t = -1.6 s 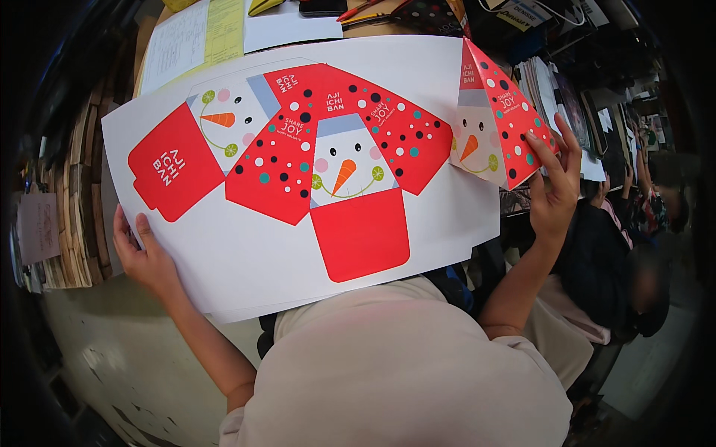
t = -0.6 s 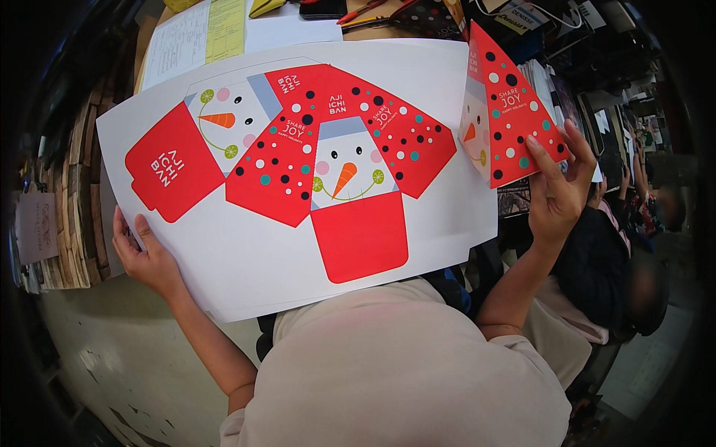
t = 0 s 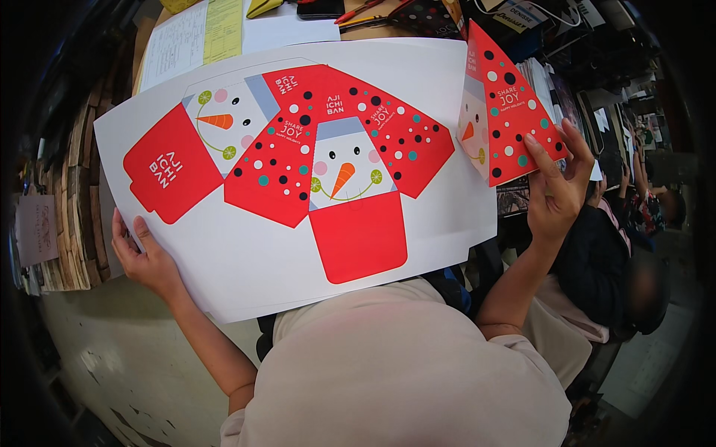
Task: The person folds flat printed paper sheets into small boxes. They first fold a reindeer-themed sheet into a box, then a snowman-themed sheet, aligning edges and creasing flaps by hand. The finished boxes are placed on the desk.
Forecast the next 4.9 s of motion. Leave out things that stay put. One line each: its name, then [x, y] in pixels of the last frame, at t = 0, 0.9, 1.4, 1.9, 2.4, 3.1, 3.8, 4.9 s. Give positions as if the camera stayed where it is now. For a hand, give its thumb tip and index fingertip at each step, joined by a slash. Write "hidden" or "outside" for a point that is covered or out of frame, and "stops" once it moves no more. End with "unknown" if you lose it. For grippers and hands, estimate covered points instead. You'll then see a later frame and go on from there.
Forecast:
flat snowman-printed paper sheet: [302, 170] [302, 174] [301, 159] [302, 159] [305, 165] [340, 150] [357, 161] [363, 151]
red snowman pyramid box: [503, 118] [449, 126] [414, 112] [422, 95] [345, 96] [354, 161] [372, 149] [364, 136]
left hand: [134, 215]/[118, 209] [134, 218]/[118, 214] [142, 238]/[125, 236] [174, 264]/[148, 261] [188, 267]/[163, 270] [192, 272]/[164, 271] [199, 271]/[169, 267] [191, 270]/[161, 267]
right hand: [537, 159]/[530, 133] [490, 165]/[505, 134] [451, 166]/[474, 132] [409, 164]/[453, 136] [358, 179]/[422, 151] [347, 227]/[452, 222] [348, 215]/[461, 228] [335, 219]/[431, 212]

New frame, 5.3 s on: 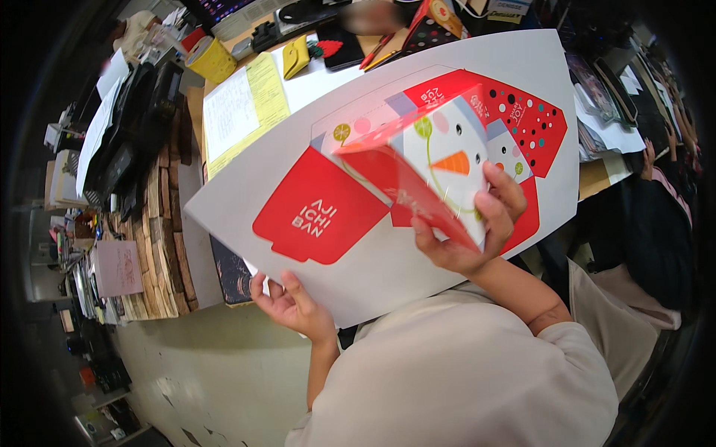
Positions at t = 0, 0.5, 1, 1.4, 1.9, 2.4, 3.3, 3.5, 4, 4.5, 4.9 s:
flat snowman-printed paper sheet: [403, 184] [406, 185] [407, 184] [421, 184] [392, 174] [411, 185] [400, 199] [392, 196] stops
red snowman pyramid box: [425, 162] [469, 135] [473, 168] [412, 150] [397, 139] [425, 138] [362, 172] [362, 172] [372, 164] [373, 176] [389, 185]
left hand: [284, 276]/[259, 272] [278, 260]/[260, 255] [277, 258]/[260, 250] [295, 254]/[276, 240] [293, 290]/[267, 280] [303, 304]/[271, 294] [266, 260]/[237, 245] [317, 246]/[255, 221] [382, 221]/[297, 159] [396, 225]/[311, 170] [404, 228]/[329, 175]
right hand: [417, 218]/[476, 197] [491, 166]/[527, 119] [463, 155]/[437, 125] [342, 106]/[344, 89] [487, 70]/[440, 11] [635, 259]/[648, 138] [367, 36]/[328, 57] [359, 37]/[324, 57] [382, 79]/[367, 80] [419, 237]/[398, 152] [423, 239]/[422, 164]

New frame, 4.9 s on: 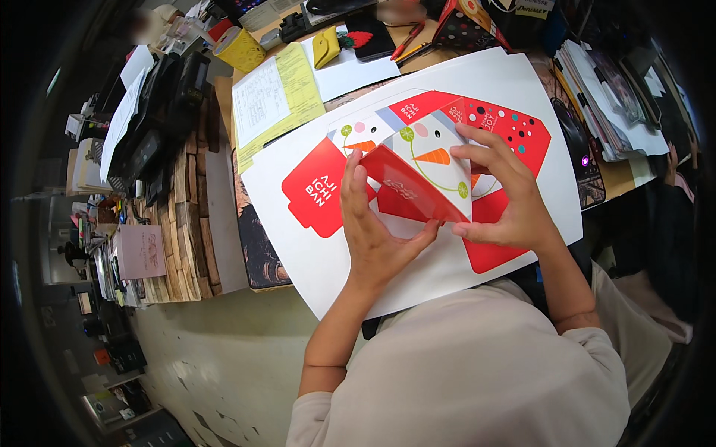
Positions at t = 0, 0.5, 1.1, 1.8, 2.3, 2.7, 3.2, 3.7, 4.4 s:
red snowman pyramid box: [423, 170] [441, 189] [405, 162] [363, 144] [388, 144] [381, 144] [389, 149] [428, 164] [424, 154]
left hand: [434, 218]/[362, 160] [444, 238]/[394, 208] [417, 221]/[399, 217] [377, 204]/[343, 178] [385, 209]/[356, 181] [379, 203]/[339, 175] [376, 209]/[329, 177] [398, 247]/[400, 241] [395, 241]/[400, 235]
right hand: [453, 229]/[454, 153] [462, 256]/[473, 190] [448, 213]/[450, 161] [400, 209]/[398, 141] [430, 203]/[419, 153] [447, 163]/[402, 145] [455, 157]/[418, 128] [462, 214]/[454, 163] [445, 219]/[450, 160]

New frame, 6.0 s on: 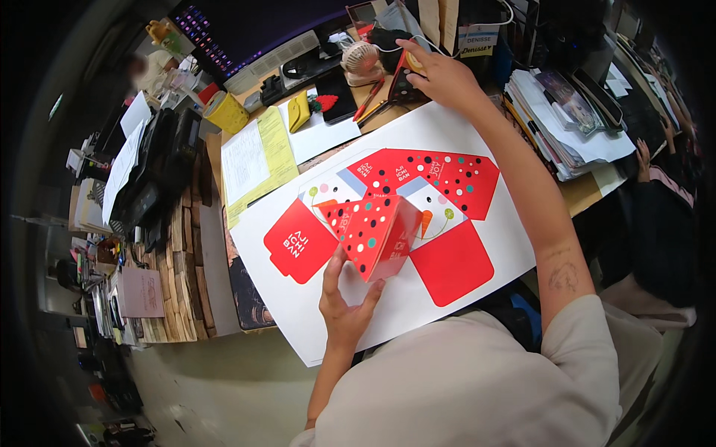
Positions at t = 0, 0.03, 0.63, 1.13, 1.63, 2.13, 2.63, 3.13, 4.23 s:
flat snowman-printed paper sheet: [392, 223] [392, 223] [392, 223] [392, 223] [392, 223] [392, 223] [392, 223] [388, 239] [158, 261]
red snowman pyramid box: [375, 232] [376, 234] [363, 246] [292, 253] [243, 272] [250, 241] [309, 119] stops
reindeer pyramid box: [409, 80] [408, 81] [459, 92] [479, 161] [458, 116] [458, 127] [490, 131] [543, 116] [395, 183]
left hand: [379, 282]/[338, 255] [383, 284]/[341, 255] [361, 289]/[331, 260] [299, 296]/[264, 277] [255, 307]/[218, 301] [258, 278]/[225, 265] [250, 214]/[216, 199] [267, 304]/[258, 304] [193, 367]/[191, 369]
right hand: [409, 85]/[405, 53] [404, 79]/[401, 49] [492, 112]/[490, 78] [509, 174]/[513, 155] [473, 197]/[497, 164] [470, 147]/[491, 111] [516, 158]/[515, 132] [567, 152]/[563, 128] [420, 204]/[429, 164]

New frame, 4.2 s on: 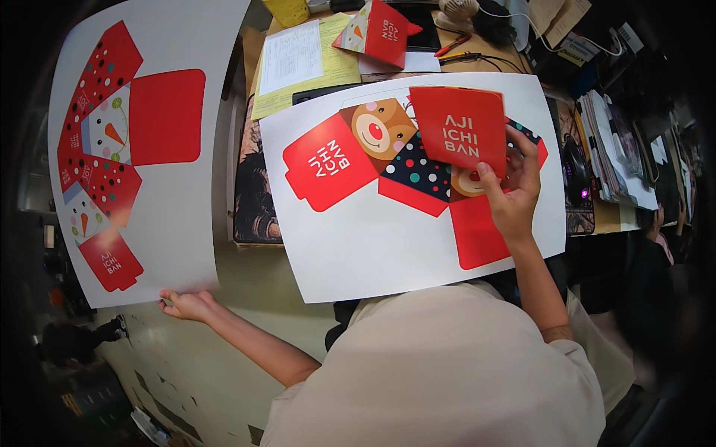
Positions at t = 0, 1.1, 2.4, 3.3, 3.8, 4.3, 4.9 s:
flat snowman-printed paper sheet: [134, 162] [135, 179] [131, 175] stops
reindeer pyramid box: [459, 131] [406, 121] [406, 197] [389, 202] [389, 199] [386, 195] [392, 168]
right hand: [480, 163]/[503, 129] [429, 118]/[437, 69] [391, 246]/[441, 232] [376, 258]/[404, 223] [378, 256]/[405, 223] [377, 254]/[407, 233] [391, 213]/[418, 188]

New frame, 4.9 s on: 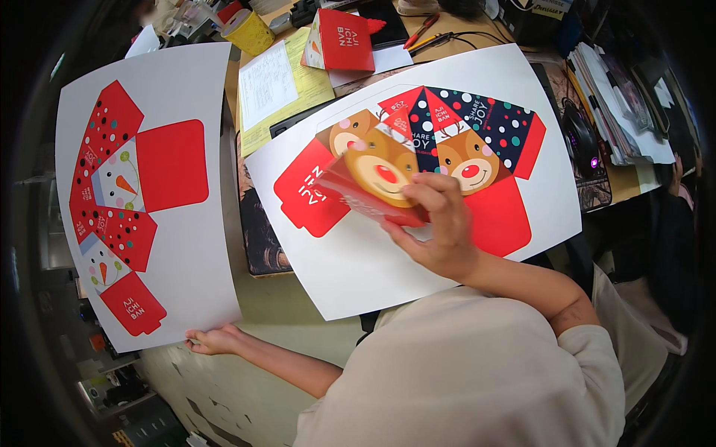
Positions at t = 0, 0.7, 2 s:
flat snowman-printed paper sheet: [143, 210] [149, 210] [175, 187]
reindeer pyramid box: [378, 177] [423, 196] [499, 144]
left hand: [184, 332]/[183, 333] [185, 334]/[183, 333] [196, 326]/[196, 322]
right hand: [389, 223]/[404, 191] [437, 248]/[469, 222] [504, 179]/[549, 138]

